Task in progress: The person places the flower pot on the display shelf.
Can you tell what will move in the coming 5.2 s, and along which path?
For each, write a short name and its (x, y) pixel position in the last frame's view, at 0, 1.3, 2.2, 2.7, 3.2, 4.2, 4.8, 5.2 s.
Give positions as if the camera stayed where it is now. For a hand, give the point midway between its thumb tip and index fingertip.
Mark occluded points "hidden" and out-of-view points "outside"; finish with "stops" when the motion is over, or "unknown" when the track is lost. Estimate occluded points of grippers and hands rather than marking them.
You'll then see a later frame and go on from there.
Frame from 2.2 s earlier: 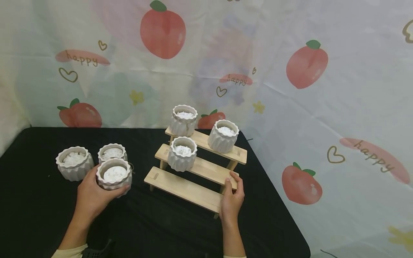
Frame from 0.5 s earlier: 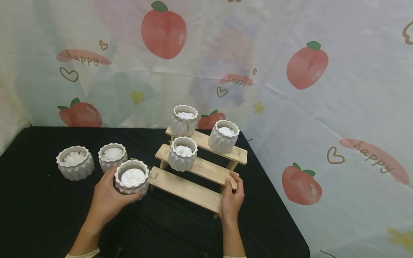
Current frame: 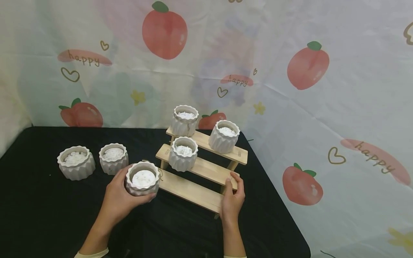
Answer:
white ribbed flower pot: (143, 181) (163, 183) (183, 189) (191, 188) (200, 184) (208, 181) (212, 179) (216, 178)
left hand: (154, 180) (174, 181) (194, 188) (203, 187) (209, 183) (218, 181) (221, 179) (225, 177)

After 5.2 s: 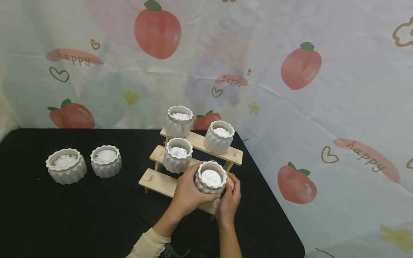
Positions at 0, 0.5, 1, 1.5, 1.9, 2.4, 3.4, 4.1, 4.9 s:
white ribbed flower pot: (211, 179) (214, 176) (215, 174) (216, 172) stops
left hand: (220, 178) (223, 175) (224, 173) (225, 171) (226, 170) stops

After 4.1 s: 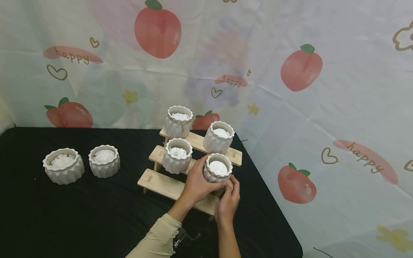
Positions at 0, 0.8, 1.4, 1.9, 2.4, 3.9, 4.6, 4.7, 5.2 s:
left hand: (226, 167) (223, 169) (216, 173) (206, 180) (185, 187) (89, 188) (69, 179) (66, 177) (62, 166)

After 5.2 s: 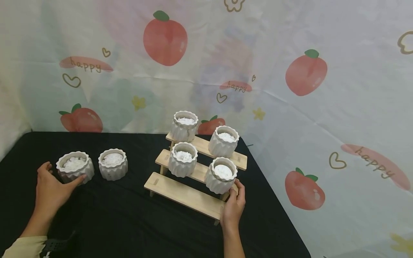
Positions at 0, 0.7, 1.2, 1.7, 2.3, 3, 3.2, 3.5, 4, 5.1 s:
white ribbed flower pot: (75, 168) (75, 167) (75, 167) (75, 167) (75, 167) (73, 167) (73, 165) (74, 164) (75, 161) (92, 159)
left hand: (73, 168) (80, 167) (82, 165) (82, 166) (82, 166) (80, 165) (80, 164) (82, 163) (83, 159) (102, 158)

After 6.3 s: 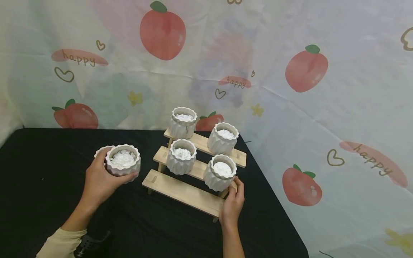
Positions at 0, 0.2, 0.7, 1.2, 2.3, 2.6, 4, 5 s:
white ribbed flower pot: (123, 162) (128, 163) (137, 166) (142, 170) (153, 172) (153, 172) (153, 175) (156, 176)
left hand: (134, 161) (137, 162) (145, 166) (152, 170) (162, 171) (162, 172) (163, 174) (165, 174)

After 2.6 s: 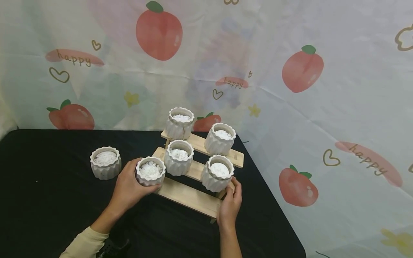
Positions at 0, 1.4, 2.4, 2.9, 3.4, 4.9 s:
left hand: (159, 173) (160, 175) (162, 175) (162, 175) (158, 175) (107, 172)

